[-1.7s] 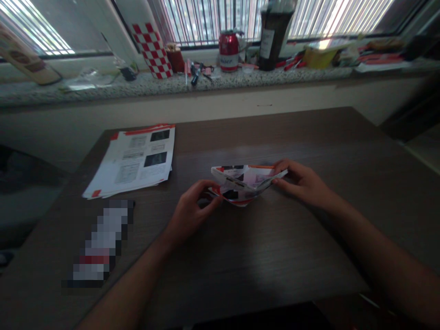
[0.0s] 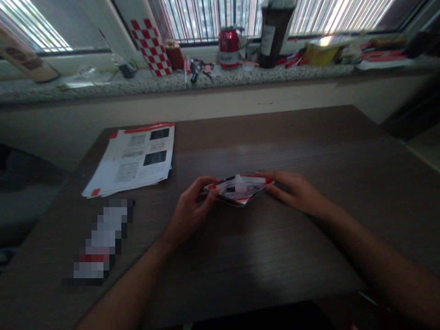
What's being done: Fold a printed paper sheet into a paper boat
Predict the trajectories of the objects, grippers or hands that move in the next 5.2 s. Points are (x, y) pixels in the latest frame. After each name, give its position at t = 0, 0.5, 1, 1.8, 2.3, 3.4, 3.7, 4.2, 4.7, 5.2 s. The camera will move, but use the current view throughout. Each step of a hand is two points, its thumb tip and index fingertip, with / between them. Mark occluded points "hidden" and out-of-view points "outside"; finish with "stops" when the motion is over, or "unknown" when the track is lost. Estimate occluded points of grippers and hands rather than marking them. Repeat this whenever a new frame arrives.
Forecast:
folded paper boat: (239, 189) (239, 189) (239, 193) (239, 197) stops
left hand: (217, 190)/(219, 185) (219, 193)/(219, 187) (216, 187)/(216, 187) (231, 214)/(227, 178) (230, 213)/(230, 189) (229, 213)/(231, 189) stops
right hand: (267, 190)/(253, 176) (265, 191)/(253, 177) (263, 198)/(253, 174) (255, 211)/(245, 182) (255, 211)/(245, 182) (254, 211)/(242, 182) (253, 212)/(243, 185) (253, 211)/(244, 186) (255, 210)/(243, 183) (256, 212)/(246, 181)

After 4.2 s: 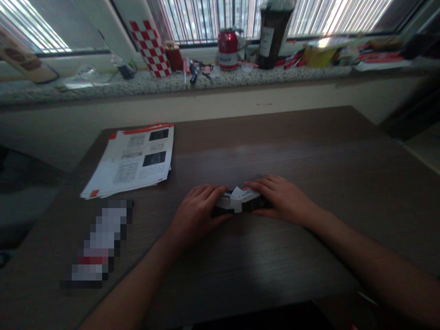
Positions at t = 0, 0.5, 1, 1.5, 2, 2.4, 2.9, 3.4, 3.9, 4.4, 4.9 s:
folded paper boat: (238, 200) (239, 201) (240, 200) (241, 196) (270, 156) (282, 149) (282, 150) (285, 152) stops
left hand: (229, 214)/(231, 189) (230, 215)/(233, 191) (230, 213)/(233, 189) (230, 211)/(233, 184) (223, 202)/(226, 181) (223, 205)/(227, 188) (224, 207)/(228, 193) (223, 207)/(228, 194) (212, 193)/(216, 183) (174, 172)/(169, 161) (171, 174)/(167, 164)
right hand: (253, 211)/(243, 186) (255, 211)/(242, 183) (256, 213)/(246, 181) (256, 207)/(249, 184) (277, 169)/(282, 152) (285, 161)/(293, 146) (285, 162)/(288, 144) (259, 197)/(249, 179) stops

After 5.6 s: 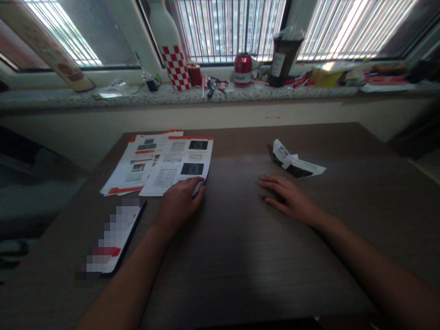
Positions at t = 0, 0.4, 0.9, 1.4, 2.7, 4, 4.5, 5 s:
folded paper boat: (292, 163) (290, 158) (295, 157) (315, 157) (316, 160) stops
white printed sheet with red border: (179, 165) (216, 171) (229, 177) (239, 185) (245, 184) (248, 182) stops
orange printed sheet: hidden hidden hidden hidden (245, 232) (244, 221) stops
left hand: (203, 188)/(204, 180) (229, 213)/(233, 202) (234, 233)/(245, 213) (239, 241)/(254, 226) (240, 219)/(244, 220) (208, 204)/(211, 192) (205, 199)/(208, 192) (203, 201)/(203, 189)
right hand: (268, 200)/(259, 185) (282, 181)/(277, 166) (285, 180)/(285, 165) (293, 174)/(294, 159) (270, 203)/(260, 188) (262, 203)/(258, 204) (264, 198)/(264, 203) (264, 195)/(267, 203)

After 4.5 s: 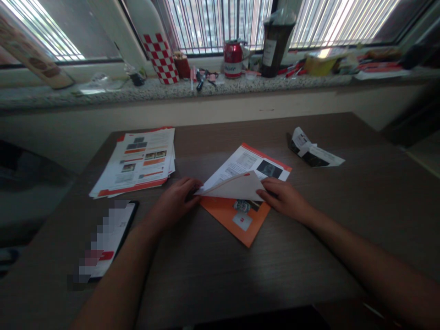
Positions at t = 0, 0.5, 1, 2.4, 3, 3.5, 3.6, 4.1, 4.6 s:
white printed sheet with red border: (243, 177) (243, 177) (244, 176) (244, 175) (244, 173) (246, 173) (246, 172) (247, 168) (245, 171)
orange printed sheet: (239, 215) (239, 214) (238, 214) (238, 211) (238, 210) (239, 207) (238, 207) (240, 201) (242, 205)
left hand: (200, 197)/(202, 189) (198, 199)/(198, 187) (194, 198)/(193, 188) (196, 196)/(194, 184) (195, 194)/(194, 184) (197, 192)/(194, 184) (197, 193)/(194, 184) (195, 194)/(193, 184) (217, 198)/(223, 181)
right hand: (259, 193)/(260, 198) (259, 190)/(263, 198) (259, 189)/(263, 197) (259, 187)/(262, 195) (260, 186)/(266, 194) (262, 182)/(267, 191) (263, 181)/(265, 189) (270, 175)/(267, 178) (267, 178)/(266, 182)

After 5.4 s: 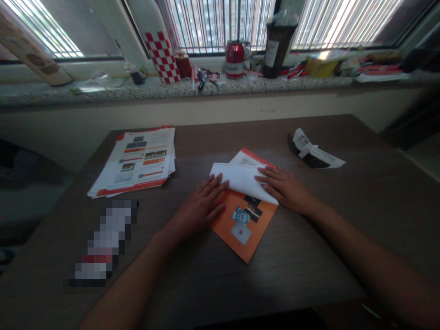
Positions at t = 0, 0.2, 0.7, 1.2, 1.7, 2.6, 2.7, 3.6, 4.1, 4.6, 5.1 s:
white printed sheet with red border: (245, 177) (246, 176) (248, 175) (251, 176) (250, 178) (254, 171) (255, 171) (257, 175) (259, 175) (263, 175) (264, 173)
orange printed sheet: (242, 207) (242, 207) (243, 206) (241, 208) (240, 210) (239, 210) (238, 210) (220, 220) (214, 221) (207, 223) (203, 223)
left hand: (224, 206)/(228, 183) (224, 206)/(229, 183) (223, 206)/(230, 186) (222, 208)/(230, 187) (222, 209)/(232, 189) (219, 210)/(228, 192) (219, 210)/(228, 193) (223, 208)/(221, 187) (216, 204)/(216, 187) (212, 206)/(211, 186) (207, 204)/(206, 184)
right hand: (265, 189)/(255, 179) (266, 187)/(256, 177) (271, 182)/(260, 174) (260, 202)/(249, 180) (257, 213)/(247, 185) (261, 197)/(256, 176) (261, 197)/(256, 175) (263, 191)/(257, 173) (263, 192)/(257, 175) (263, 193)/(259, 172) (266, 192)/(264, 169)

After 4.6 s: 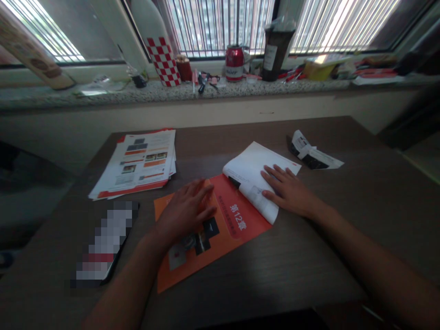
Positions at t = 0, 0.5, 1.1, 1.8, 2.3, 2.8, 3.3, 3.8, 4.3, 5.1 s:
white printed sheet with red border: (263, 176) (264, 174) (266, 173) (265, 180) (257, 189) (256, 190) (254, 191) (254, 191) (250, 196) (246, 197)
orange printed sheet: (208, 225) (204, 224) (199, 226) (194, 221) (190, 198) (179, 191) (165, 183) (161, 177) (154, 170) (145, 165)
left hand: (212, 207)/(211, 187) (208, 206)/(207, 186) (204, 206)/(204, 188) (200, 198)/(194, 179) (179, 183)/(173, 164) (189, 187)/(189, 173) (201, 194)/(194, 173) (194, 188)/(193, 173) (193, 185)/(190, 171) (192, 185)/(184, 171)
right hand: (263, 194)/(259, 173) (266, 193)/(264, 170) (271, 189)/(269, 166) (273, 191)/(269, 169) (269, 199)/(261, 175) unknown

